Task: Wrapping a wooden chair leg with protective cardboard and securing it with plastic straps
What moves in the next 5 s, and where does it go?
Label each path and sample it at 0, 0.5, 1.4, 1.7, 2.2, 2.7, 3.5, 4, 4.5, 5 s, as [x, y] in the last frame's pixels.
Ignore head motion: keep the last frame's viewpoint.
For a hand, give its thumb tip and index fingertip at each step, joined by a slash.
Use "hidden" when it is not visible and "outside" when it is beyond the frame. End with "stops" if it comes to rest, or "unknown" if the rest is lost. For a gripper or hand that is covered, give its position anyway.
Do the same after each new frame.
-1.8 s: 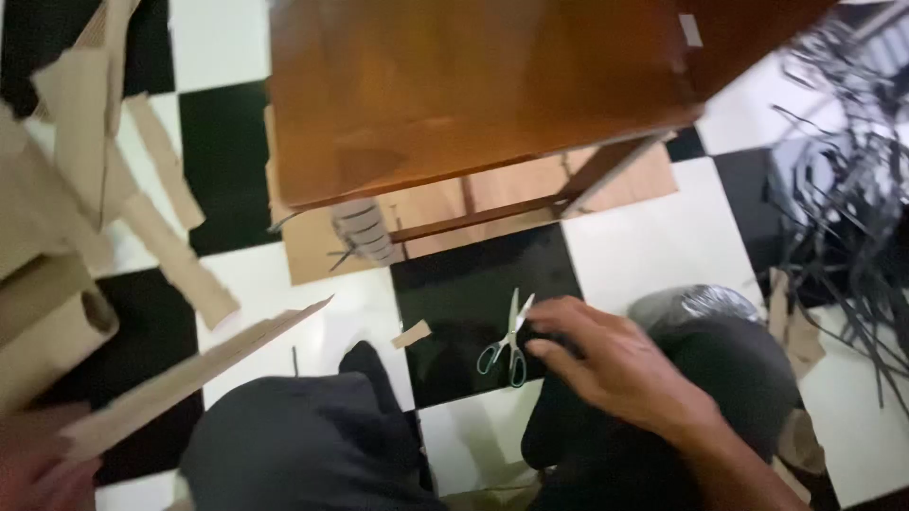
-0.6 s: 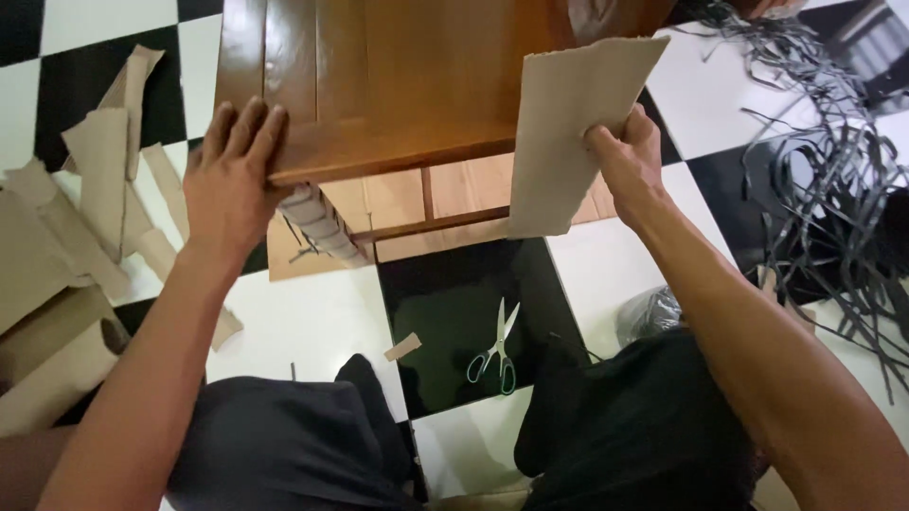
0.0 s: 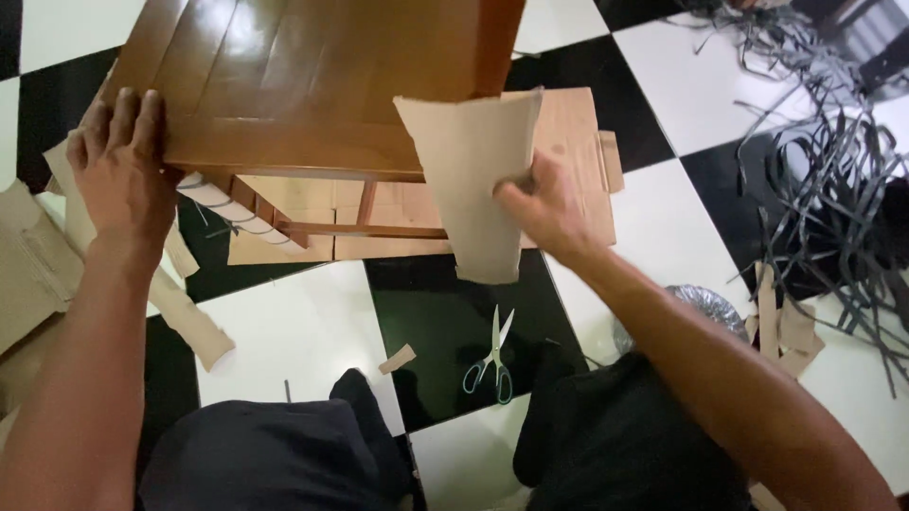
cardboard wrapping sheet: [476, 177] [515, 234] [474, 191] [470, 181] [466, 180] [461, 174] [452, 174] [451, 178] [454, 182] [452, 193]
roll of black plastic twine: [689, 315] [689, 315] [689, 315] [689, 315] [689, 315] [689, 315] [689, 315] [689, 315] [689, 315] [764, 368]
left hand: [177, 165]/[151, 92] [308, 204]/[284, 171] [454, 200]/[444, 194] [454, 182]/[441, 177] [462, 177]/[448, 172] [483, 179]/[454, 152] [488, 174]/[467, 136] [478, 170]/[456, 139] [463, 173]/[451, 143] [458, 182]/[445, 152]
right hand: [499, 200]/[494, 160] [540, 226]/[542, 215] [489, 185]/[498, 161] [466, 192]/[479, 169] [460, 190]/[475, 165] [473, 193]/[474, 169] [451, 199]/[459, 183] [454, 203]/[457, 180] [572, 247]/[585, 228] [671, 336]/[680, 331]

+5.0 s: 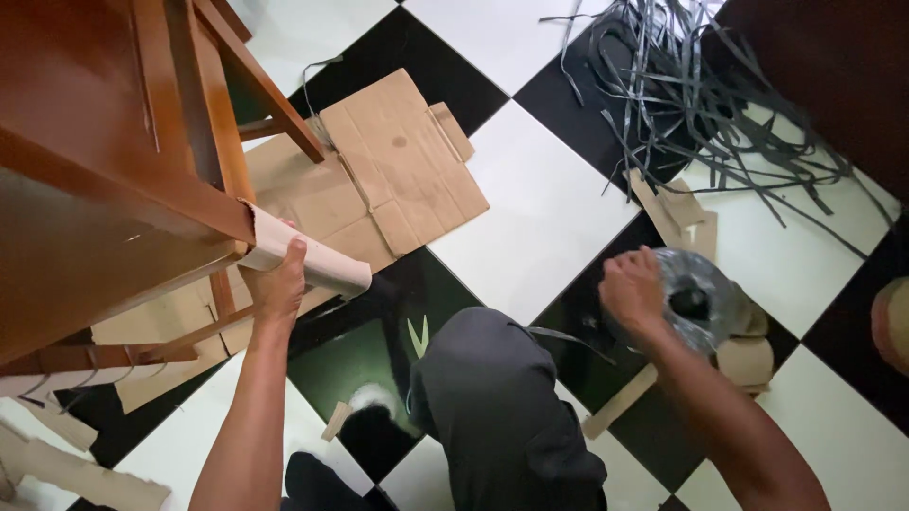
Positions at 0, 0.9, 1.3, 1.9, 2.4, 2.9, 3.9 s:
cardboard wrapping sheet: [307, 258] [309, 265] [335, 272] [301, 256] [400, 260] [417, 260] hidden
roll of black plastic twine: [682, 301] [716, 322] [709, 315] [707, 313] [697, 316] [697, 316] hidden
left hand: [308, 244]/[275, 223] [343, 289]/[278, 273] [351, 292]/[289, 274] [326, 278]/[292, 276] [402, 283]/[386, 274] [401, 252]/[364, 225] [494, 138]/[435, 185]
right hand: [604, 282]/[610, 273] [634, 279]/[634, 278] [635, 272]/[634, 269] [637, 270]/[638, 268] [599, 284]/[605, 271] [560, 203]/[578, 181] [592, 158]/[602, 144]

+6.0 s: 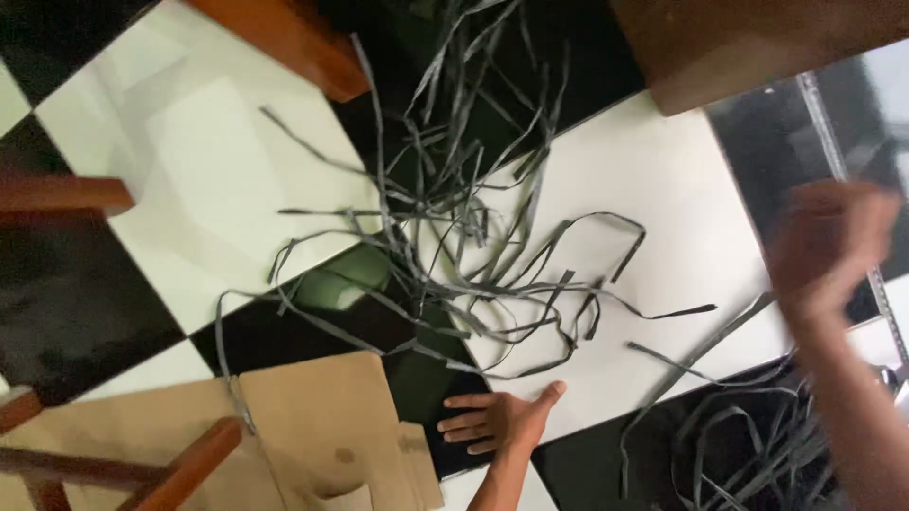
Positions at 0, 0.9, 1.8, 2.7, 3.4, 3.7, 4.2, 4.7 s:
bunch of cut black straps: [462, 241] [454, 328] [498, 395] [497, 507] outside outside outside outside
left hand: [556, 381]/[446, 407] [444, 441]/[438, 411] [472, 287]/[444, 250] outside [388, 417]/[392, 389] outside outside/[427, 494] outside/[418, 501]
right hand: [808, 198]/[803, 184] [431, 355]/[422, 315] [511, 389]/[534, 346] outside/[477, 474] outside/[461, 502] outside outside/[483, 504] [669, 319]/[673, 298]

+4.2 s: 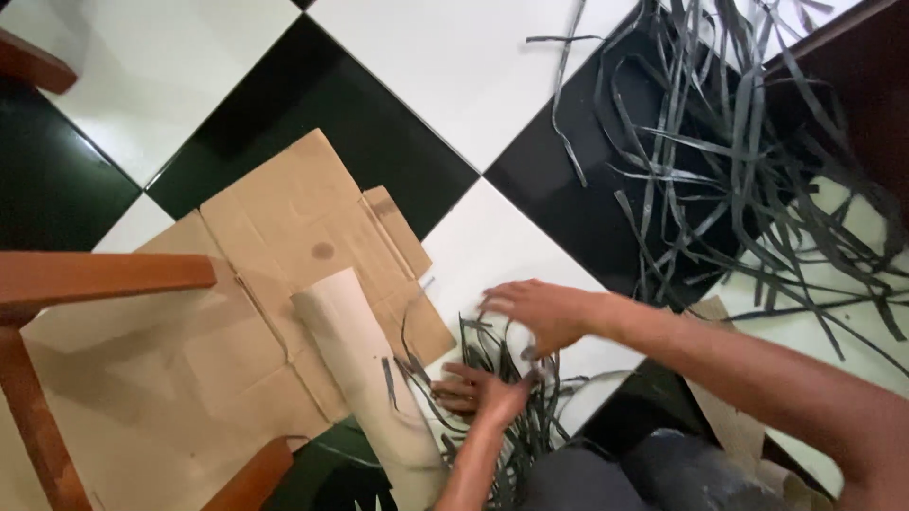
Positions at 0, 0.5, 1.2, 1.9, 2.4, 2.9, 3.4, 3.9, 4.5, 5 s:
cardboard wrapping sheet: [369, 383] [369, 383] [369, 383] [369, 383] [392, 333] [403, 322] outside outside outside outside
bunch of cut black straps: [514, 405] [510, 404] [520, 424] outside outside stops
left hand: [537, 368]/[447, 365] [538, 368]/[442, 379] [563, 343]/[505, 321] outside/[423, 507] [458, 456]/[438, 429] outside/[352, 502] outside outside outside outside
right hand: [533, 349]/[482, 305] [574, 80]/[569, 63] [543, 359]/[534, 338] [513, 501]/[507, 495] [469, 411]/[471, 361] [396, 383]/[421, 352] outside outside outside outside

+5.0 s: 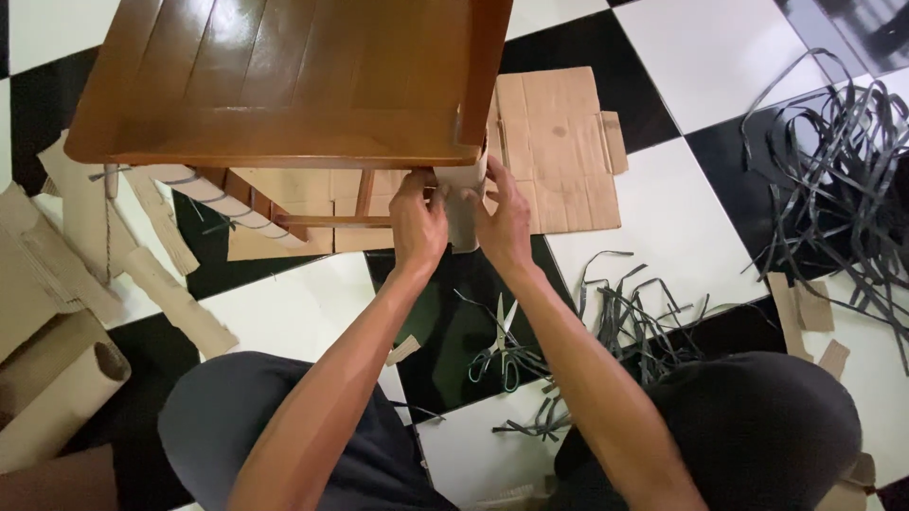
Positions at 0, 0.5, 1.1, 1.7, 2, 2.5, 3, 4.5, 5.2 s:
cardboard wrapping sheet: [462, 199] [462, 172] [470, 191] [469, 197] [469, 200] [470, 197] [472, 200] [475, 211] [476, 200]
single black plastic strap: [487, 314] [487, 314] [487, 314] [487, 314] [503, 322] [515, 253] [540, 207] [455, 198] [465, 199]
left hand: [441, 186]/[436, 184] [491, 175]/[450, 158] [506, 175]/[473, 142] [511, 180]/[477, 144] [513, 183]/[477, 143] [509, 184]/[477, 147] [508, 183]/[474, 149] [457, 202]/[460, 192] [460, 206]/[465, 206]
right hand: [466, 195]/[488, 156] [467, 180]/[473, 140] [487, 293]/[499, 283] [518, 296]/[520, 297] [507, 333]/[517, 333] [518, 253]/[522, 254] [547, 213]/[544, 216] [473, 194]/[484, 173] [473, 195]/[494, 184]

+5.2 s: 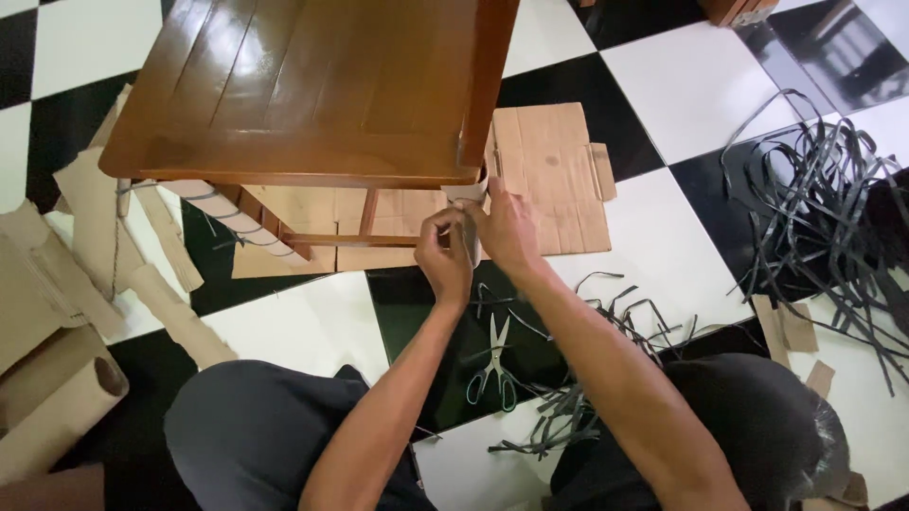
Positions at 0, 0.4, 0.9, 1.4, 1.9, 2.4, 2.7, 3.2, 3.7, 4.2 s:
cardboard wrapping sheet: [467, 213] [468, 216] [462, 216] [462, 218] [462, 209] [446, 213] [448, 212] [453, 207] [446, 214] [445, 212]
single black plastic strap: [457, 210] [468, 201] [456, 200] [466, 205] [462, 203] [442, 217] [444, 216] [438, 211] [447, 201] [443, 203]
left hand: [452, 216]/[456, 217] [462, 204]/[462, 208] [435, 218]/[439, 218] [447, 237]/[443, 240] [468, 239]/[459, 236] [447, 242]/[440, 247] [451, 244]/[442, 248] [459, 227]/[444, 237] [437, 216]/[450, 194] [440, 215]/[436, 211]
right hand: [464, 207]/[484, 198] [479, 208]/[488, 204] [465, 204]/[488, 193] [463, 207]/[489, 198] [479, 221]/[485, 216] [453, 225]/[454, 219] [448, 212]/[447, 206] [450, 210]/[445, 205] [445, 202]/[442, 206] [447, 206]/[453, 211]

